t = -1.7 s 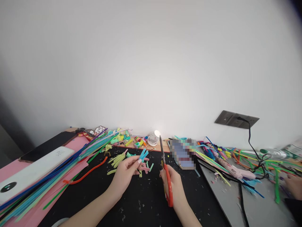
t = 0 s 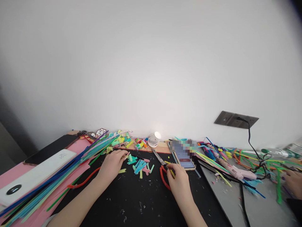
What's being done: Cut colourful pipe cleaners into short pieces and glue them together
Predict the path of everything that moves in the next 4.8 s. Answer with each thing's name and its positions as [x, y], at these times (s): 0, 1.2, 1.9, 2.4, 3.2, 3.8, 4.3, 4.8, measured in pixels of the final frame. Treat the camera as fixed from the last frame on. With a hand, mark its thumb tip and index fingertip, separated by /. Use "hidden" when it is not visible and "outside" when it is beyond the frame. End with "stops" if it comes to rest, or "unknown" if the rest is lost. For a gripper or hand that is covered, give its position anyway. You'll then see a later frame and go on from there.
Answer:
long green pipe cleaner: [74, 181] [106, 159] [141, 154] [159, 141] [179, 172] [180, 171] [187, 170] [178, 169]
bunch of short blue pipe cleaner pieces: [140, 166] [140, 166] [140, 166] [140, 166] [140, 166] [141, 165] [123, 144] [137, 167]
left hand: [124, 156]/[128, 155] [127, 156]/[137, 157] [130, 157]/[136, 158] [133, 160]/[139, 159] [142, 162]/[145, 159] [138, 168]/[141, 164] [124, 148]/[124, 145] [139, 171]/[136, 171]
right hand: [170, 169]/[167, 167] [163, 170]/[160, 162] [173, 163]/[171, 159] [180, 160]/[177, 155] [164, 165]/[162, 167] [165, 164]/[163, 167] [173, 163]/[170, 166] [174, 162]/[171, 167]

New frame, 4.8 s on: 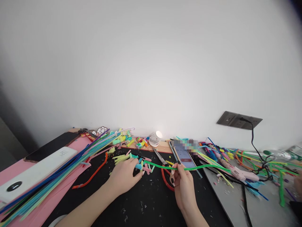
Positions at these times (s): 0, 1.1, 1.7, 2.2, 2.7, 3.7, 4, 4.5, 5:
long green pipe cleaner: [182, 170] [187, 169] [187, 168] [187, 169] [187, 169] [188, 169] [186, 167] [200, 176] [207, 175]
bunch of short blue pipe cleaner pieces: [139, 166] hidden [123, 169] stops
bunch of short yellow-green pipe cleaner pieces: [120, 159] [126, 167] [120, 179] stops
pile of pink and mint pipe cleaner pieces: [146, 166] [146, 166] [146, 166] [145, 163] [147, 164] [147, 162] [147, 162] [147, 158] [147, 158]
left hand: [141, 170]/[138, 170] [122, 155]/[121, 163] [128, 152]/[131, 151] [134, 160]/[135, 157] [134, 158]/[138, 160] [137, 161]/[145, 159] [135, 167]/[141, 171] [123, 150]/[127, 154] unknown
right hand: [177, 162]/[174, 167] [177, 162]/[174, 169] [177, 163]/[174, 169] [178, 162]/[173, 169] [178, 162]/[173, 169] [179, 163]/[175, 169] [178, 162]/[176, 173] [184, 162]/[178, 168] [186, 163]/[179, 168]

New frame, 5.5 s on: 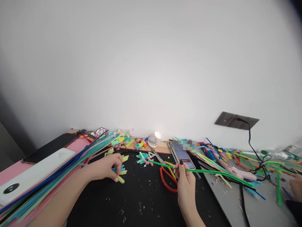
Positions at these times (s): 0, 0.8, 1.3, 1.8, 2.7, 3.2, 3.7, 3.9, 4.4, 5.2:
long green pipe cleaner: [199, 171] [189, 168] [179, 172] [176, 174] [181, 175] [179, 175] [181, 176] [178, 176] [178, 176] [174, 177]
short yellow-green pipe cleaner piece: hidden hidden hidden hidden [128, 150] [139, 160] [137, 158] [138, 159] [137, 158] [136, 157]
bunch of short yellow-green pipe cleaner pieces: [119, 177] [123, 165] hidden hidden [123, 165] stops
left hand: [119, 178]/[118, 176] [124, 167]/[126, 166] [140, 165]/[141, 164] [141, 158]/[140, 166] [130, 149]/[131, 148] [140, 156]/[140, 160] [139, 155]/[138, 160] [139, 155]/[138, 159] [138, 156]/[140, 160] [138, 155]/[140, 157]
right hand: [180, 162]/[175, 168] [173, 162]/[170, 169] [167, 165]/[162, 166] [162, 167]/[158, 166] [166, 165]/[162, 162] [163, 167]/[159, 164] [164, 167]/[159, 163] [163, 167]/[158, 164] [162, 167]/[157, 165] [158, 170]/[153, 169]

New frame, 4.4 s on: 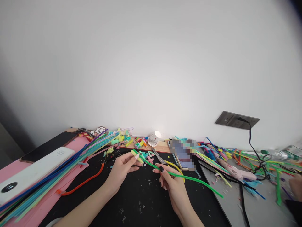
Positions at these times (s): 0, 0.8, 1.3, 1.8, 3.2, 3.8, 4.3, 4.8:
long green pipe cleaner: [178, 175] [174, 176] [173, 176] [172, 177] [172, 181] [170, 184] [162, 172] [154, 179]
short yellow-green pipe cleaner piece: [137, 157] [136, 156] [135, 155] [135, 155] [137, 155] [139, 157] [148, 175] [147, 195]
left hand: [138, 155]/[140, 159] [138, 154]/[140, 157] [140, 156]/[141, 159] [141, 160]/[142, 163] [143, 161]/[142, 168] [145, 163]/[143, 171] [152, 189]/[146, 192] [149, 212]/[144, 210]
right hand: [162, 167]/[157, 165] [158, 169]/[153, 168] [158, 170]/[153, 169] [157, 170]/[152, 170] [153, 174]/[149, 179] [149, 178]/[146, 190] [157, 172]/[161, 190] [150, 181]/[157, 196]

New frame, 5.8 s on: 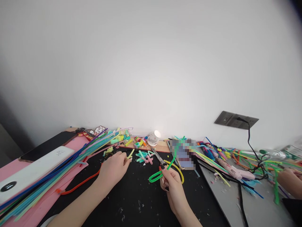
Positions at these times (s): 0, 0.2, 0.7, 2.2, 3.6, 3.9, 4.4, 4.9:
long green pipe cleaner: [168, 168] [168, 168] [166, 169] [160, 174] [160, 176] [160, 176] [161, 175] [161, 174]
left hand: [129, 157]/[124, 164] [139, 163]/[131, 166] [149, 175]/[142, 179] [152, 187]/[149, 195] [148, 170]/[150, 168] [147, 170]/[149, 168] [149, 169]/[147, 168] [147, 165]/[145, 168]
right hand: [163, 167]/[167, 181] [163, 167]/[166, 181] [160, 168]/[162, 180] [156, 171]/[161, 184] [154, 173]/[155, 184] [154, 173]/[154, 184] [156, 171]/[156, 181] [158, 169]/[156, 178]

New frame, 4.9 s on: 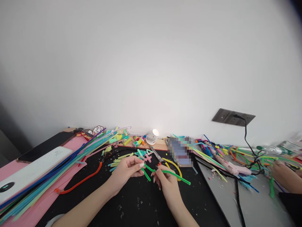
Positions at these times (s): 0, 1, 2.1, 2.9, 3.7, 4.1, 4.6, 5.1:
long green pipe cleaner: [159, 171] [158, 172] [159, 171] [152, 170] [148, 174] [145, 175] [150, 182] [147, 192]
left hand: [145, 163]/[143, 166] [145, 164]/[143, 164] [143, 167]/[145, 169] [146, 163]/[147, 168] [146, 165]/[144, 172] [146, 165]/[142, 174] [152, 185]/[145, 189] [148, 208]/[140, 211]
right hand: [156, 167]/[154, 175] [153, 168]/[155, 173] [155, 166]/[157, 173] [154, 168]/[153, 175] [148, 172]/[151, 181] [146, 174]/[148, 183] [154, 169]/[158, 183] [149, 176]/[156, 190]

